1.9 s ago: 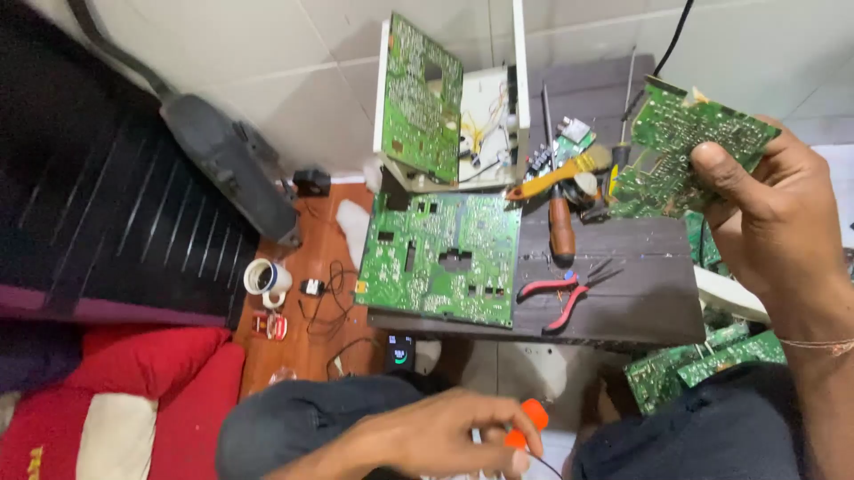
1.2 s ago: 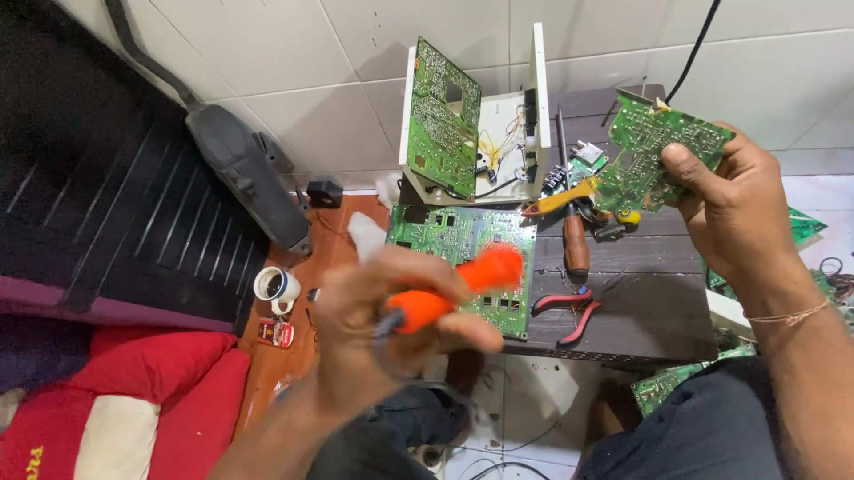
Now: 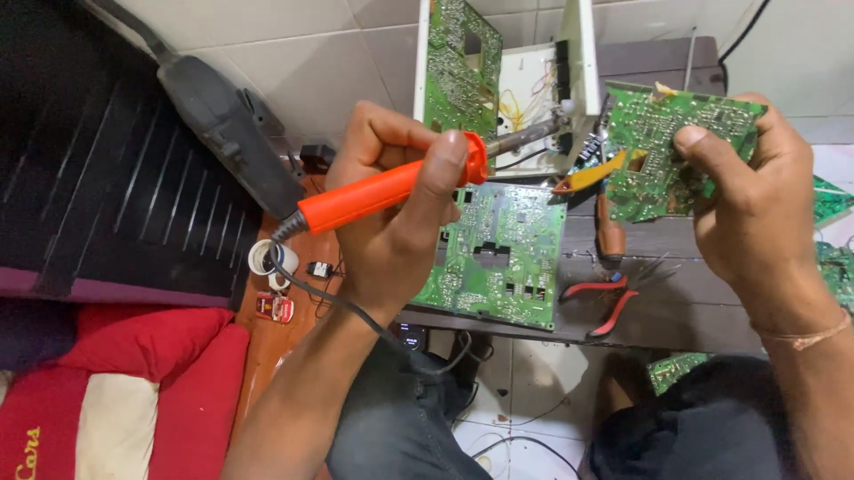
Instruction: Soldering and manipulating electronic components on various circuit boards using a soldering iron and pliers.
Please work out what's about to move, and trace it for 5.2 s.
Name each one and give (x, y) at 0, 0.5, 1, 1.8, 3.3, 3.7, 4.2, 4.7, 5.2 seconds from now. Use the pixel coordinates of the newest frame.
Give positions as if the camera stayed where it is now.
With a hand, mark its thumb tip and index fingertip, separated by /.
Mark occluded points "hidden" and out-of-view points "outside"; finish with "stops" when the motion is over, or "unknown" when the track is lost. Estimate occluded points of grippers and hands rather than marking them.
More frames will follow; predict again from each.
orange soldering iron: (407, 181) (423, 183) (417, 175) (419, 169) (462, 198) (453, 194) (431, 163) (448, 190) (445, 190)
small broken green circuit board: (674, 151) (666, 155) (651, 168) (653, 164) (670, 153) (668, 155) (658, 154) stops
left hand: (450, 144)/(434, 152) (467, 159)/(457, 165) (464, 143)/(445, 158) (467, 135)/(448, 154) (508, 169)/(485, 179) (501, 167)/(480, 177) (479, 135)/(461, 155) (507, 163)/(474, 175) (500, 163)/(475, 174)
right hand: (683, 133)/(699, 127) (669, 133)/(696, 142) (652, 147)/(673, 145) (653, 146)/(683, 149) (674, 131)/(698, 128) (670, 131)/(693, 130) (659, 137)/(689, 144) (665, 145)/(699, 135) (661, 153)/(697, 138)

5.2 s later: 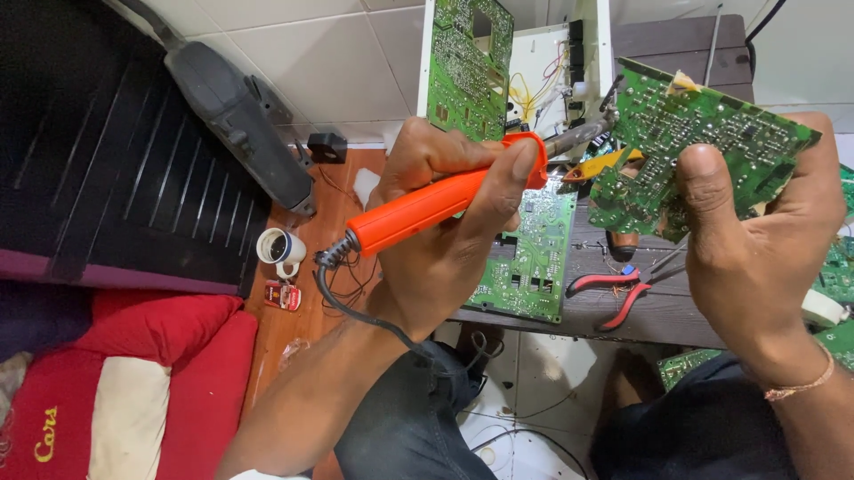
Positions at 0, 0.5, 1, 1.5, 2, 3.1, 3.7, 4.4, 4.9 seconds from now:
orange soldering iron: (456, 195) (450, 204) (469, 225) (477, 222) (484, 235) (501, 241) (491, 231) (465, 209) (474, 214)
small broken green circuit board: (691, 155) (688, 162) (702, 166) (710, 170) (709, 174) (720, 175) (711, 176) stops
left hand: (519, 165)/(490, 177) (521, 177)/(483, 188) (542, 216)/(495, 207) (540, 220)/(498, 206) (548, 234)/(512, 209) (567, 233)/(524, 225) (552, 208)/(506, 213) (525, 183)/(483, 191) (537, 194)/(489, 206)
right hand: (695, 149)/(735, 133) (692, 151)/(731, 147) (702, 156)/(738, 138) (720, 152)/(759, 120) (716, 160)/(760, 116) (736, 166)/(816, 114) (715, 176)/(755, 152) (725, 167)/(807, 130) (717, 163)/(783, 121)

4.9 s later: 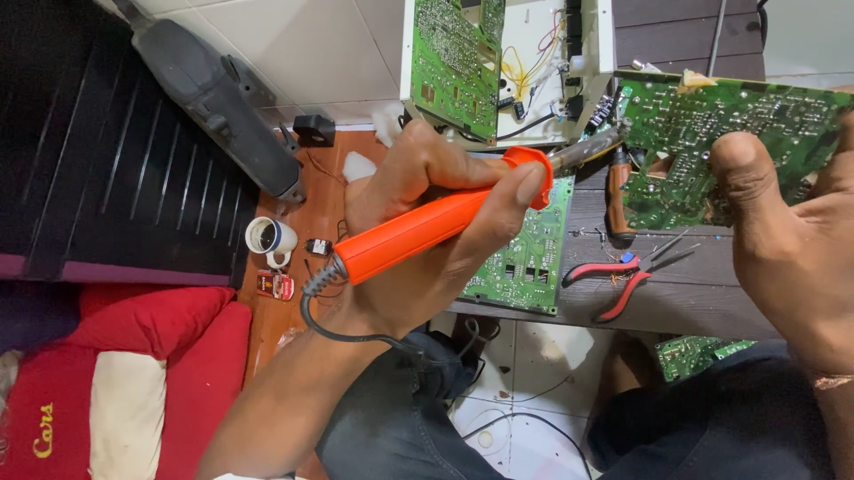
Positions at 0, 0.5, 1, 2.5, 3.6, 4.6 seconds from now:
orange soldering iron: (458, 212) (488, 240) (511, 269) (458, 190) (488, 239) (471, 218)
small broken green circuit board: (721, 149) (722, 157) (706, 163) (709, 161) (707, 160) (703, 167)
left hand: (530, 188)/(476, 202) (568, 223)/(515, 217) (584, 241)/(527, 245) (523, 171)/(485, 176) (561, 247)/(527, 213) (536, 248)/(509, 208)
right hand: (730, 142)/(804, 92) (728, 151)/(803, 95) (707, 149)/(744, 132) (718, 144)/(765, 96) (716, 142)/(753, 101) (714, 149)/(737, 99)

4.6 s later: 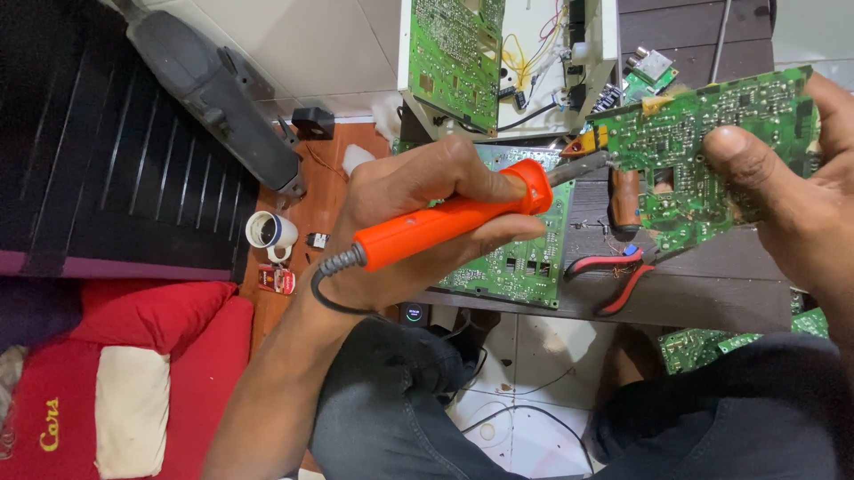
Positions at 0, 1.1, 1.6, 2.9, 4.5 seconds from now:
orange soldering iron: (467, 212) (469, 206) (458, 194) (444, 181) (458, 209)
left hand: (534, 242)/(506, 201) (538, 221)/(502, 182) (529, 205)/(497, 174) (507, 174)/(482, 159) (539, 207)/(494, 186)
right hand: (719, 139)/(744, 86) (723, 124)/(744, 92) (721, 127)/(771, 89) (707, 133)/(738, 96) (716, 151)/(764, 114)

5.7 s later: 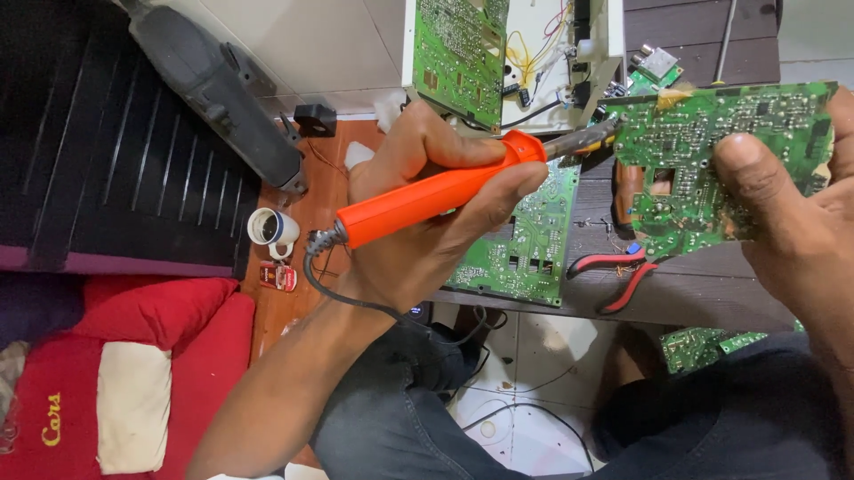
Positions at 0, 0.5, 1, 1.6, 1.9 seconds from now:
left hand: (522, 180)/(479, 167) (528, 166)/(496, 158) (535, 169)/(499, 160) (507, 160)/(474, 154) (520, 168)/(478, 161)
right hand: (742, 150)/(842, 100) (714, 135)/(762, 103) (718, 133)/(751, 102) (739, 130)/(802, 94) (736, 141)/(843, 89)

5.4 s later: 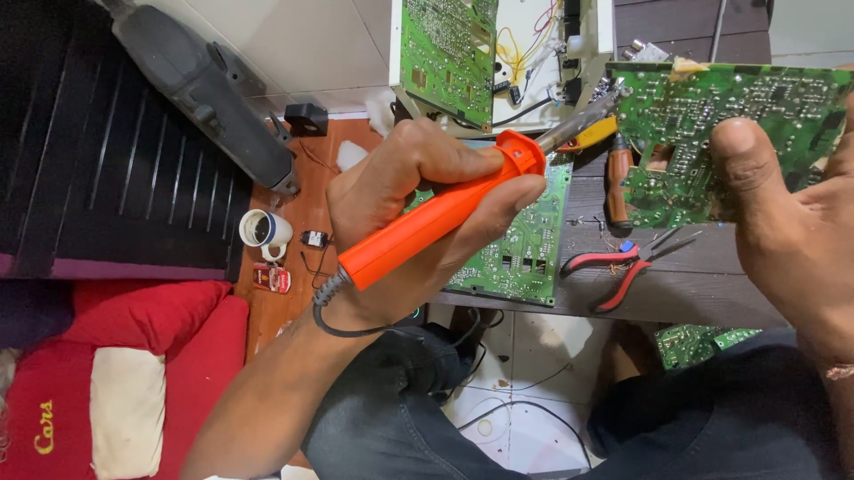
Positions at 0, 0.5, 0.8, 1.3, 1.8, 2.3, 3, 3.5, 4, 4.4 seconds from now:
orange soldering iron: (454, 205) (452, 201) (447, 203) (480, 233) (480, 228) (489, 231) (485, 221) (452, 188) (472, 220) (445, 178)
small broken green circuit board: hidden (716, 145) (710, 150) (700, 158) (710, 144) (697, 151) (698, 157) (691, 163) (693, 162) (699, 157)
left hand: (529, 192)/(482, 177) (523, 185)/(481, 172) (525, 185)/(476, 184) (561, 219)/(505, 203) (564, 217)/(508, 192) (569, 223)/(516, 192) (562, 213)/(511, 186) (523, 175)/(485, 166) (551, 218)/(505, 186) (514, 166)/(477, 159)

